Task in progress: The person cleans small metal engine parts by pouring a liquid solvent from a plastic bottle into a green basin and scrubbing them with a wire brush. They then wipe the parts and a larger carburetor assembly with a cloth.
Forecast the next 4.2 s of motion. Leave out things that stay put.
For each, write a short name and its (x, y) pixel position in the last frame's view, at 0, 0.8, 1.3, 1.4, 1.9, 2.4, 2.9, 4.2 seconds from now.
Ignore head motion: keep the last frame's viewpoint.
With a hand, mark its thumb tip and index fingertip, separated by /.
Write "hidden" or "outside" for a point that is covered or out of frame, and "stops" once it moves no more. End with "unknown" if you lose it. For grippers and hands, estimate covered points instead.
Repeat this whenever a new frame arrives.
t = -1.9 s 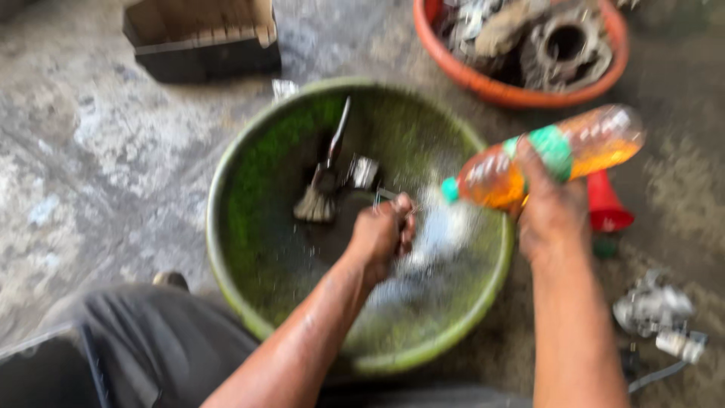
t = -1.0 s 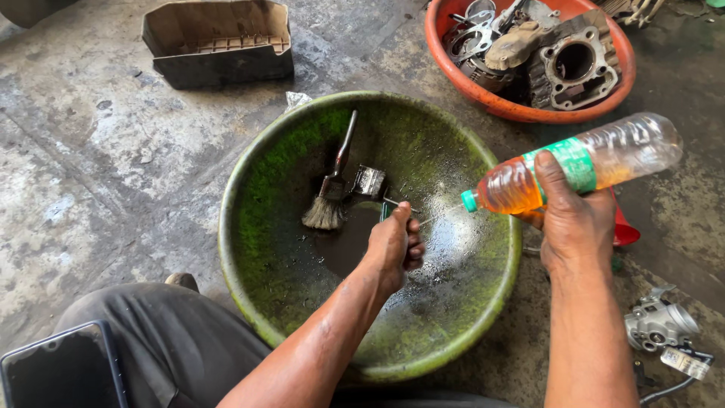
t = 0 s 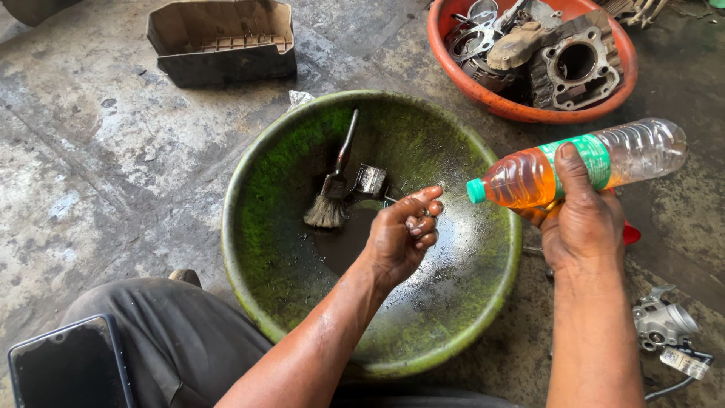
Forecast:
plastic bottle of amber solvent: (579, 165) (580, 170) (597, 162) (600, 163) (605, 160) (597, 161) (587, 161) (600, 155)
bunch of small metal screws: (421, 216) (422, 221) (423, 224) (428, 219) (425, 212) (427, 212) (433, 214) (452, 218)
left hand: (428, 197)/(438, 190) (425, 205)/(439, 210) (426, 211)/(439, 205) (425, 212)/(440, 201) (416, 202)/(430, 196) (417, 202)/(431, 196) (423, 204)/(438, 196) (454, 221)/(463, 210)
right hand: (567, 151)/(562, 147) (564, 154)/(566, 152) (566, 153)/(578, 150) (571, 150)/(581, 150) (576, 149)/(588, 146) (565, 150)/(577, 148) (554, 151)/(565, 148) (565, 149)/(586, 142)

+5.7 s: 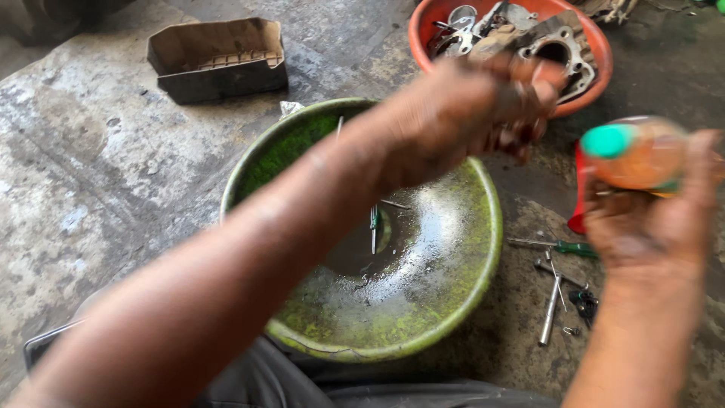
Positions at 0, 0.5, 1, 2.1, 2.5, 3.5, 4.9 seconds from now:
plastic bottle of amber solvent: (640, 155) hidden hidden (590, 193) (545, 207) (526, 205) (526, 205)
left hand: (554, 81)/(549, 112) (413, 202)/(406, 210) (362, 209)/(371, 205) (520, 339)/(521, 333) (389, 232)/(387, 225) (316, 150)/(312, 147) (233, 48)/(230, 42)
right hand: (700, 140)/(644, 135) outside outside (602, 178)/(535, 189) (558, 188)/(513, 196) (454, 230)/(484, 226) (407, 271)/(404, 264)

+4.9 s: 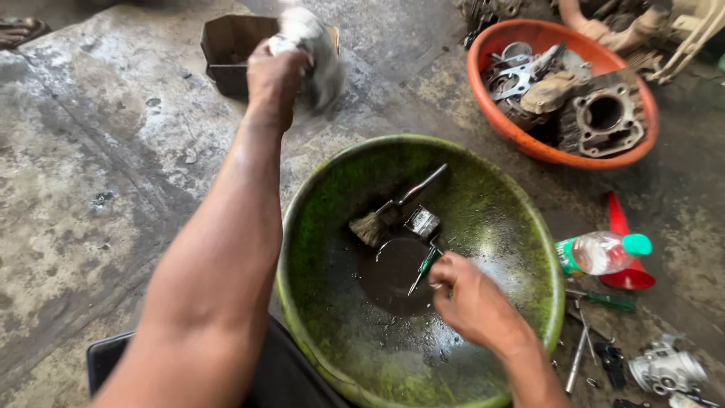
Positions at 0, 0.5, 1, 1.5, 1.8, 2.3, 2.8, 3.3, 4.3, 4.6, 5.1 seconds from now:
green basin: (420, 275) (404, 230) (373, 124) stops
plastic bag of rags: (310, 59) (349, 103) (416, 169) (483, 264) (438, 269) (437, 266) (434, 264) (425, 263) (409, 254) stops
pale green cloth: hidden hidden hidden hidden hidden hidden hidden (538, 268) (475, 307) (473, 288) (482, 284)
left hand: (304, 51)/(298, 43) (302, 102)/(304, 95) (380, 159)/(369, 150) (468, 268)/(461, 250) (442, 261)/(431, 262) (414, 269)/(418, 255) (432, 277)/(427, 243) (420, 259)/(427, 237) (476, 307)/(508, 274) (478, 246)/(474, 236) (484, 250)/(477, 241)
right hand: (443, 300)/(439, 291) (469, 343)/(436, 318) (442, 216)/(436, 198) (479, 266)/(482, 254) (445, 252)/(455, 252) (463, 254)/(480, 243) (438, 268)/(442, 244) (640, 246)/(632, 241) (527, 238)/(565, 220) (474, 242)/(504, 200) (569, 251)/(546, 205)

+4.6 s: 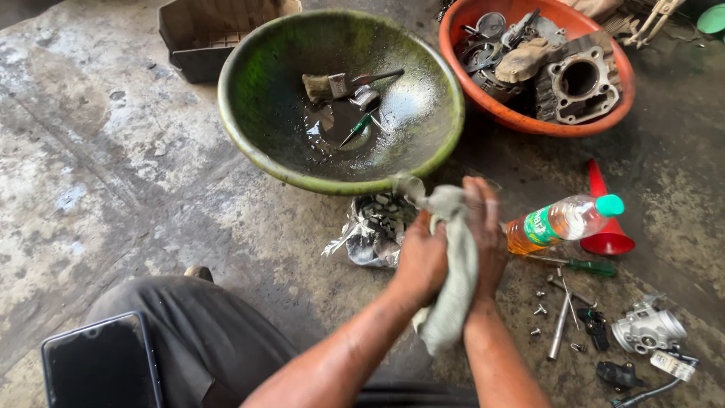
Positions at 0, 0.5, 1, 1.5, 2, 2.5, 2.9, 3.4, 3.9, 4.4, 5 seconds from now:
pale green cloth: (453, 263) (461, 258) (450, 254) (473, 206) (396, 242) (429, 246) (430, 256) (479, 235) (495, 242) (497, 255) (496, 290)
left hand: (456, 221)/(453, 211) (464, 225)/(458, 217) (445, 200)/(491, 230) (389, 173)/(475, 153) (371, 168)/(421, 156) (485, 266)/(489, 241) (469, 279)/(493, 259) (480, 226)/(475, 185) (450, 226)/(462, 237) (492, 244)/(497, 224) (491, 240)/(494, 233)
right hand: (451, 216)/(478, 171) (540, 216)/(519, 173) (459, 227)/(462, 227) (476, 214)/(476, 192) (411, 305)/(423, 261) (407, 279)/(429, 260) (399, 294)/(406, 272) (553, 227)/(500, 210) (584, 221)/(578, 204) (489, 219)/(508, 197) (487, 205)/(489, 187)

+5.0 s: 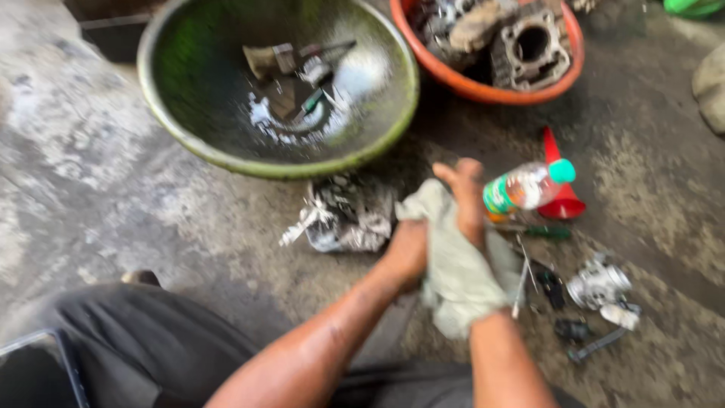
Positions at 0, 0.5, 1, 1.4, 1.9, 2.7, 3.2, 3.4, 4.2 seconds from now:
pale green cloth: (455, 261) (409, 231) (396, 212) (413, 216) (443, 238) (419, 188) (383, 197) (392, 186) (419, 207)
silver carburetor assembly: (598, 283) (598, 283) (604, 281) (606, 280) (518, 188) (479, 176) (430, 190) (488, 175) (500, 180)
left hand: (448, 212)/(451, 204) (437, 208)/(442, 207) (425, 183)/(431, 191) (453, 175)/(463, 192) (476, 236)/(488, 245) (447, 187)/(453, 175) (397, 165)/(403, 160) (408, 165)/(413, 162) (452, 201)/(454, 177)
right hand: (441, 176)/(444, 158) (430, 203)/(460, 142) (555, 249)/(571, 195) (585, 280)/(607, 289) (529, 220)/(539, 170) (452, 219)/(499, 158) (417, 231)/(464, 162) (471, 209)/(497, 157) (495, 228)/(530, 153)

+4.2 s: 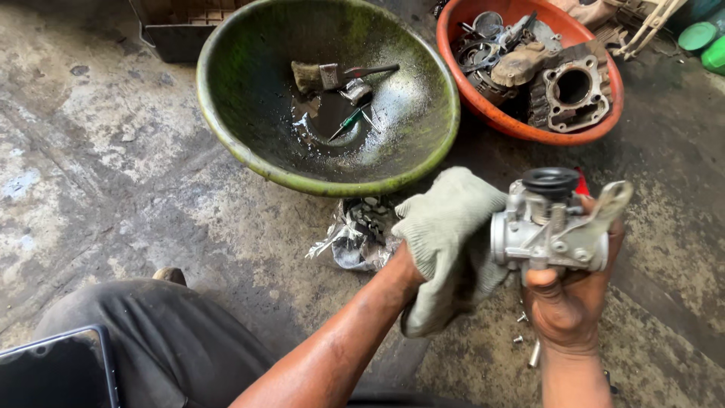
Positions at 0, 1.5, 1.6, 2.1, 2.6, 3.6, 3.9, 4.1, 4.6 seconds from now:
pale green cloth: (450, 238) (436, 225) (439, 235) (425, 224) (442, 257) (453, 235) (446, 232) (435, 235) (391, 256)
silver carburetor assembly: (552, 227) (522, 239) (537, 247) (516, 242) (518, 246) (528, 273) (502, 271) (481, 296) (484, 196)
left hand: (485, 237)/(489, 212) (464, 215)/(456, 212) (457, 208)/(454, 190) (459, 232)/(454, 206) (460, 220)/(456, 197) (468, 234)/(470, 202) (466, 231)/(464, 211) (445, 228)/(448, 215) (491, 213)/(482, 177)
right hand: (538, 274)/(577, 200) (544, 255)/(552, 226) (587, 254)/(560, 228) (570, 229)/(522, 209) (574, 233)/(532, 210) (581, 250)/(531, 231) (542, 264)/(519, 245) (512, 289)/(494, 268) (590, 229)/(545, 204)

